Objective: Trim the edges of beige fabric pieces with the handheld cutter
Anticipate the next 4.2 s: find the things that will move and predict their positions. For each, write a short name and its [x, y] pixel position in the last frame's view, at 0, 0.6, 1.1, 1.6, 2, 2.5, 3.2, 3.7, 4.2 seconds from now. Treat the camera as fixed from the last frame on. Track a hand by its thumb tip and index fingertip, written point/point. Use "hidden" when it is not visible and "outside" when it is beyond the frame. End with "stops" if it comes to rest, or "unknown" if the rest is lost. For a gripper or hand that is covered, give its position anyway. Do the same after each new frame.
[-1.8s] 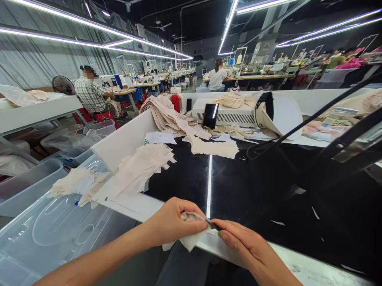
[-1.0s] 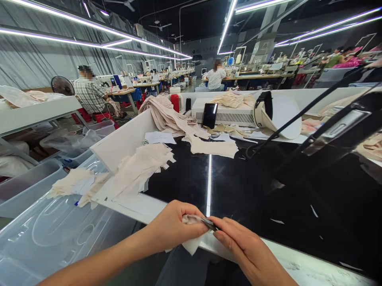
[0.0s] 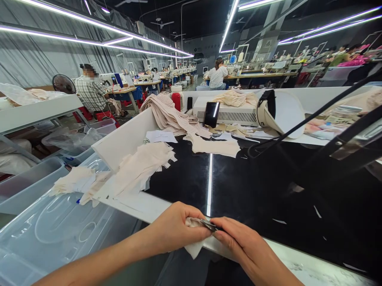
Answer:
teal thread snips: [211, 226] [211, 226] [211, 227] [271, 243] [318, 206] [345, 216] hidden hidden hidden
beige fabric piece: [195, 242] [196, 243] [197, 246] [189, 236] [202, 237] [233, 228] [212, 129] [207, 147] [214, 147]
left hand: [210, 233]/[202, 238] [210, 235]/[198, 238] [211, 239]/[199, 242] [207, 224]/[202, 229] [213, 221]/[206, 230] [225, 212]/[218, 216] [199, 130]/[199, 132] [194, 150]/[197, 152] [173, 146]/[178, 145]
right hand: [212, 227]/[202, 233] [212, 226]/[202, 233] [212, 227]/[210, 245] [272, 239]/[258, 220] [307, 205]/[299, 202] [216, 251]/[211, 229] [225, 139]/[217, 137] [223, 152]/[214, 150] [229, 165]/[212, 155]

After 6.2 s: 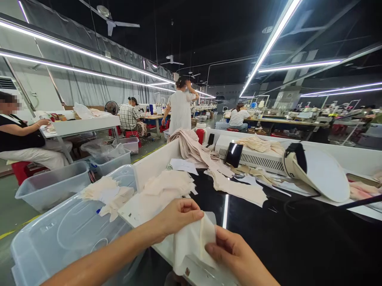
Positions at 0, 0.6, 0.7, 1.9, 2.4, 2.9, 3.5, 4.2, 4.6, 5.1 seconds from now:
beige fabric piece: [195, 242] [196, 248] [197, 249] [242, 266] [245, 274] [250, 282] stops
black handheld electric cutter: outside outside outside outside [370, 208] [302, 189] [298, 188] [296, 187] stops
left hand: [212, 214]/[198, 218] [214, 219]/[203, 222] [214, 219]/[204, 222] [240, 261]/[243, 266] [254, 263]/[257, 263] [257, 264]/[257, 264] [256, 258]/[259, 262] [257, 256]/[256, 256] [256, 259]/[254, 259] [252, 256]/[252, 260]

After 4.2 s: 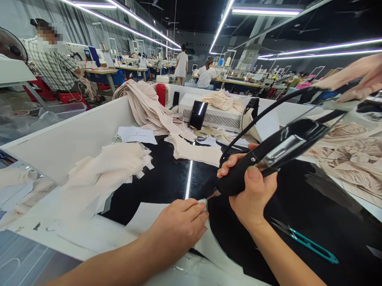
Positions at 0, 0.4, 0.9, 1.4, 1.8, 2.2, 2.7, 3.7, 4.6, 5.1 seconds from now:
beige fabric piece: [202, 240] [201, 240] [201, 240] [201, 240] [201, 241] [200, 242] [198, 239] [156, 206] stops
black handheld electric cutter: [272, 156] [272, 157] [272, 156] [274, 156] [268, 158] [266, 159] [264, 157] [303, 187] [313, 194] [312, 193]
left hand: [208, 218]/[207, 215] [207, 219]/[206, 218] [204, 217]/[204, 219] [204, 218]/[201, 222] [206, 218]/[201, 223] [204, 218]/[200, 223] [204, 217]/[205, 214] [208, 240]/[206, 230] stops
right hand: [245, 162]/[246, 153] [245, 161]/[245, 155] [244, 163]/[247, 156] [245, 162]/[248, 156] [237, 162]/[244, 153] [238, 166]/[243, 153] [237, 162]/[243, 155] [270, 202]/[273, 186] [281, 212]/[279, 181] [277, 211]/[276, 180]

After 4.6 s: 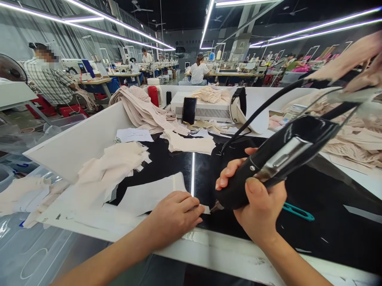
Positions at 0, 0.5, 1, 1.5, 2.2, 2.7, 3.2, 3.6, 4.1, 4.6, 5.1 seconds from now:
black handheld electric cutter: [276, 160] [275, 160] [271, 162] [277, 161] [275, 163] [273, 162] [250, 150] [248, 150] [261, 155] [261, 155] [255, 157]
left hand: [205, 218]/[204, 210] [204, 217]/[203, 210] [197, 210]/[199, 208] [191, 204]/[192, 208] [187, 203]/[192, 207] [189, 204]/[193, 211] [191, 205]/[194, 210] stops
right hand: [242, 173]/[247, 154] [239, 173]/[246, 153] [237, 175]/[244, 157] [240, 176]/[248, 156] [241, 177]/[249, 156] [239, 176]/[248, 155] [220, 159]/[232, 146] [216, 162]/[229, 148] [228, 165]/[241, 148] [228, 164]/[240, 149] [222, 172]/[232, 153]

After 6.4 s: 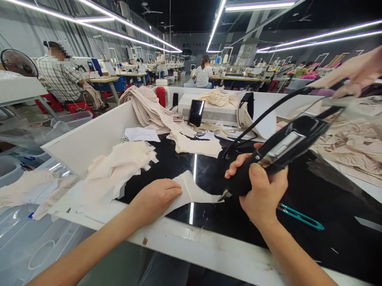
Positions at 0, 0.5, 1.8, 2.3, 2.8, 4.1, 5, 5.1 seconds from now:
beige fabric piece: [187, 191] [179, 216] [172, 214] [172, 214] [173, 214] [175, 217] [180, 205] [181, 205]
black handheld electric cutter: [276, 154] [259, 144] [232, 146] [229, 146] [237, 148] [248, 148] [250, 152] [259, 156]
left hand: [177, 193]/[184, 195] [184, 195]/[187, 198] [190, 204]/[194, 193] [189, 203]/[196, 194] [190, 203]/[195, 195] [189, 194]/[188, 192] [183, 183]/[191, 185] [182, 184]/[190, 187]
right hand: [245, 160]/[255, 151] [235, 147]/[240, 148] [213, 149]/[220, 148] [209, 152]/[218, 151] [214, 152]/[224, 149] [219, 160]/[227, 155] [219, 159]/[234, 150] [225, 164]/[239, 154]

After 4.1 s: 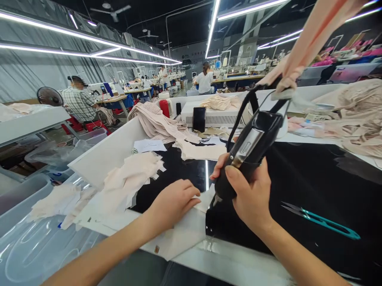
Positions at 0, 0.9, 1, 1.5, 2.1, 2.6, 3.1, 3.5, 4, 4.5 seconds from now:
beige fabric piece: [186, 226] [191, 213] [192, 214] [190, 218] [191, 218] [191, 215] [191, 214] [191, 215] [192, 218] [192, 218]
black handheld electric cutter: [248, 153] [251, 156] [260, 160] [267, 171] [232, 143] [224, 143] [228, 144] [226, 147] [240, 148] [232, 152]
left hand: [199, 201]/[198, 200] [192, 191]/[201, 192] [192, 191]/[200, 194] [190, 197]/[197, 198] [190, 198]/[196, 200] [190, 199]/[197, 197] [191, 198]/[197, 199] [191, 199]/[197, 198] [198, 205]/[199, 206] [197, 206]/[199, 208]
right hand: [220, 166]/[229, 160] [220, 164]/[236, 155] [227, 170]/[242, 159] [235, 174]/[250, 161] [208, 149]/[221, 142] [200, 150]/[212, 145] [202, 151]/[215, 147] [204, 153]/[215, 148] [212, 154]/[224, 149] [206, 158]/[219, 153]

